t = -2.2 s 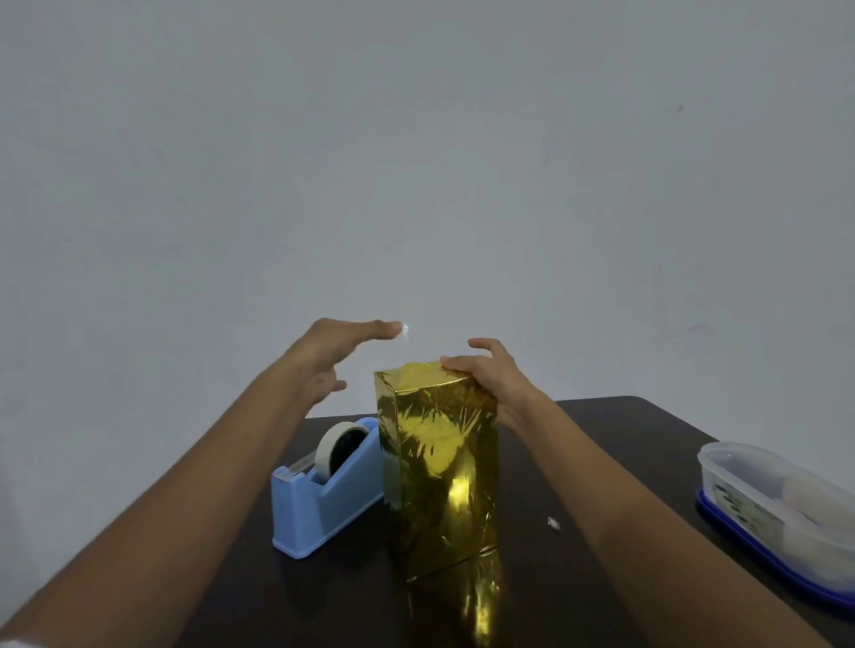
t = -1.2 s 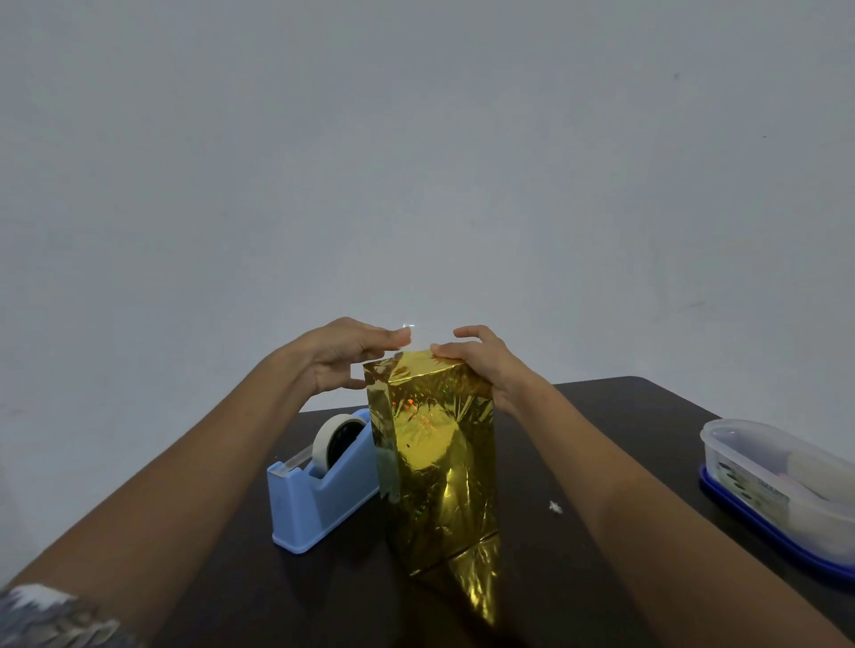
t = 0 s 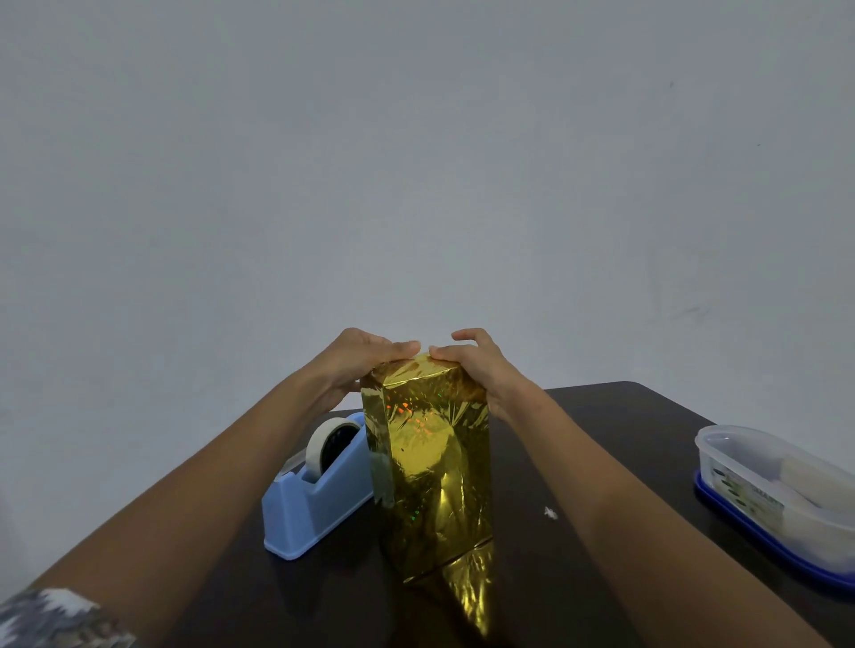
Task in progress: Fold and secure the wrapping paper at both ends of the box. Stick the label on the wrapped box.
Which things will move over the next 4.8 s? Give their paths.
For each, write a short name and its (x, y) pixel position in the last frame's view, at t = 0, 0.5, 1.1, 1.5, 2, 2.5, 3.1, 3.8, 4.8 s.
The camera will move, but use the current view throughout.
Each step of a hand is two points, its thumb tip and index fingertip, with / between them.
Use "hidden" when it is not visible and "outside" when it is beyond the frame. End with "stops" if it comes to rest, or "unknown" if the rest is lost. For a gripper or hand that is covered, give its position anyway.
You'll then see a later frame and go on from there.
gold wrapped box: (429, 465) (430, 467) (431, 463) (438, 457) (451, 507) (447, 513) (449, 505) stops
pink floral label: hidden hidden hidden hidden hidden hidden hidden (759, 450) (640, 524)
left hand: (421, 343)/(410, 366) (421, 350)/(406, 362) (424, 338)/(406, 366) (395, 414)/(385, 386) (411, 444)/(425, 457) (407, 452)/(414, 476) (781, 485)/(770, 470) (770, 437)/(766, 409) (632, 476)/(628, 467)
right hand: (427, 347)/(448, 337) (429, 349)/(448, 338) (433, 351)/(457, 336) (479, 331)/(487, 348) (502, 444)/(460, 471) (492, 456)/(464, 472) outside outside (655, 498)/(654, 485)

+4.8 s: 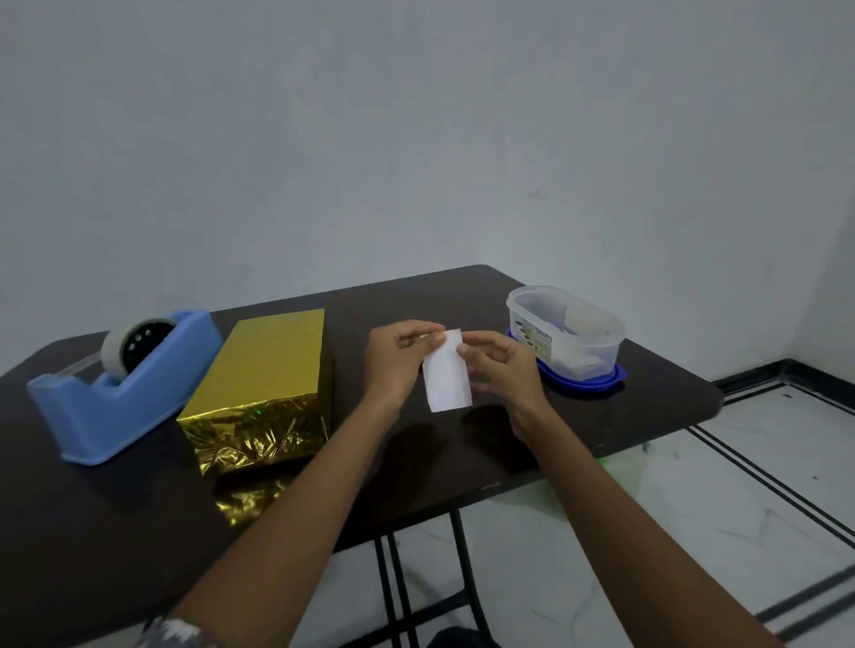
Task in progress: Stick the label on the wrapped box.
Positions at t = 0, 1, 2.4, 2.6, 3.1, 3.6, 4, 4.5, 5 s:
pink floral label: (446, 370) (453, 343) (426, 316) (396, 313) (355, 293) (294, 303) (273, 309) (272, 271) (283, 313)
white backing paper: (446, 370) (453, 343) (468, 386) (458, 392) stops
left hand: (441, 331)/(441, 325) (427, 337)/(435, 338) (408, 307)/(413, 313) (381, 300)/(383, 304) (292, 251)/(294, 271) (264, 281)/(266, 281) (272, 271)/(272, 248) (245, 278)/(246, 281) (268, 312)/(256, 320)
right hand: (459, 347)/(459, 336) (477, 325)/(504, 309) (488, 343)/(494, 328) (399, 352)/(426, 314) (383, 296)/(363, 299) (335, 270)/(363, 262) (284, 279)/(287, 278) (339, 253)/(349, 265) (291, 305)/(314, 316)

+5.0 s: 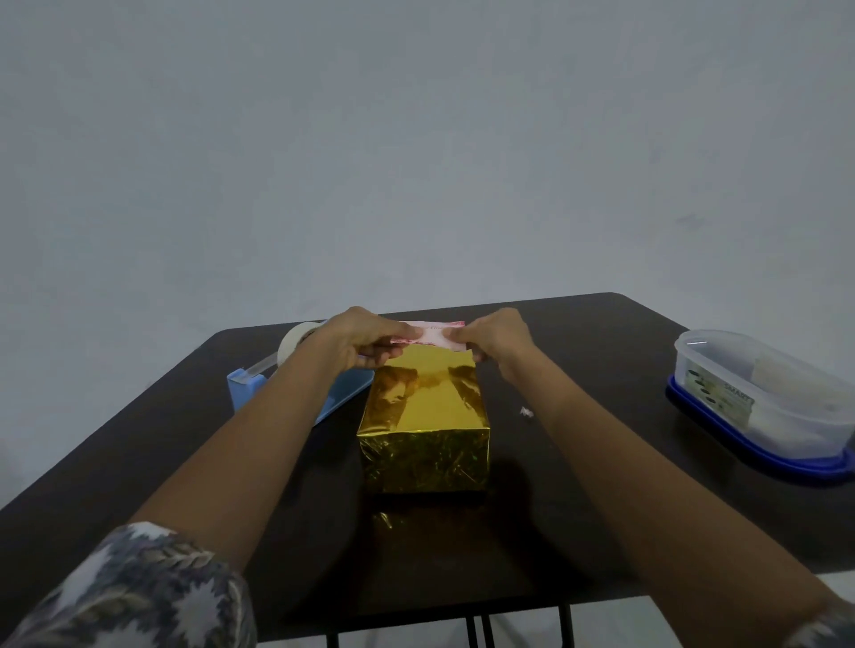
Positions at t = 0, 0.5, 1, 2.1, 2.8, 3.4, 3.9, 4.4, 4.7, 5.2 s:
clear plastic container: (765, 393) (765, 393) (765, 393) (765, 393) (765, 393) (777, 373) (777, 403) (812, 444) (825, 452) (756, 436)
blue container lid: (752, 445) (752, 445) (752, 445) (752, 445) (752, 445) (723, 424) (643, 323) (797, 380) (786, 380) (756, 382)
pink floral label: (432, 334) (424, 347) (425, 354) (425, 353) (418, 346) stops
left hand: (425, 334)/(410, 340) (419, 343)/(401, 347) (411, 349)/(385, 350) (391, 348)/(368, 339) (617, 336)/(609, 340) (703, 367)/(672, 386) (643, 281)/(623, 268) (809, 430)/(847, 403) (848, 450)/outside (703, 342)/(701, 355)
right hand: (443, 328)/(461, 340) (437, 337)/(465, 336) (441, 344)/(477, 340) (456, 343)/(443, 358) (821, 301)/(832, 329) outside outside outside/(815, 392) (844, 381)/(815, 390) (799, 397)/(805, 399)

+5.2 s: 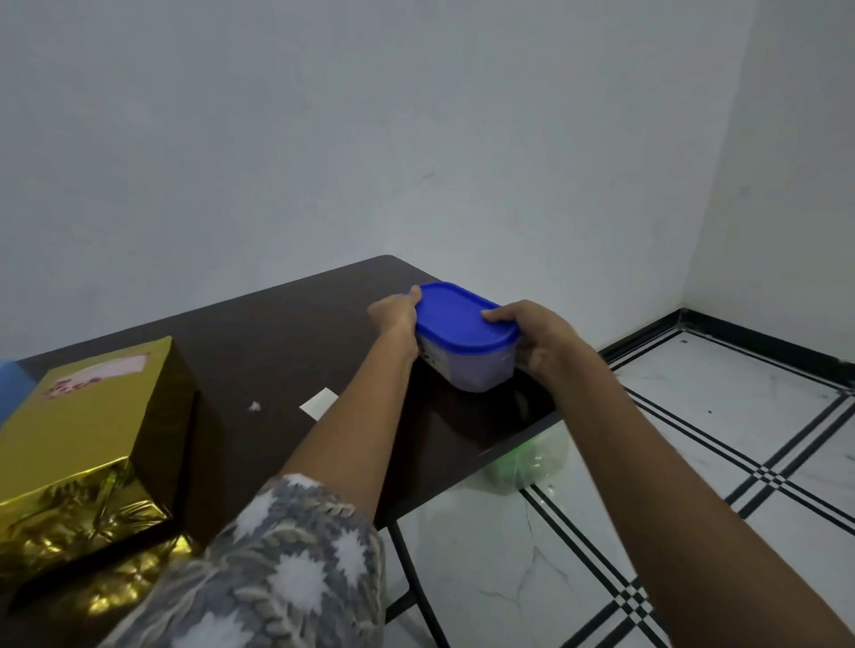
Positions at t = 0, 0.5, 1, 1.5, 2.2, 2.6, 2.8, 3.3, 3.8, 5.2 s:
gold wrapped box: (94, 448) (94, 448) (94, 448) (94, 448) (94, 448) (94, 448) (94, 448) (90, 414) (88, 393) hidden
blue tape dispenser: (12, 386) (12, 386) (12, 386) (12, 386) outside outside outside outside outside hidden
clear plastic container: (468, 363) (454, 352) (443, 352) (425, 345) stops
blue container lid: (462, 317) (421, 306) (428, 309) (413, 308) stops
white backing paper: (319, 404) (319, 404) (319, 404) (319, 404) (319, 404) (319, 404) (319, 404) (319, 404) (308, 390) (612, 235)
left hand: (420, 291)/(419, 303) (408, 323)/(372, 315) (396, 296)/(369, 308) outside outside outside outside (34, 380)/(62, 381) (247, 386)/(258, 347) (609, 233)/(590, 232)
right hand: (479, 324)/(488, 323) (460, 296)/(453, 309) (482, 271)/(474, 298) outside outside outside (14, 337)/(89, 301) (114, 375)/(125, 372) (297, 380)/(326, 356) (613, 212)/(587, 231)

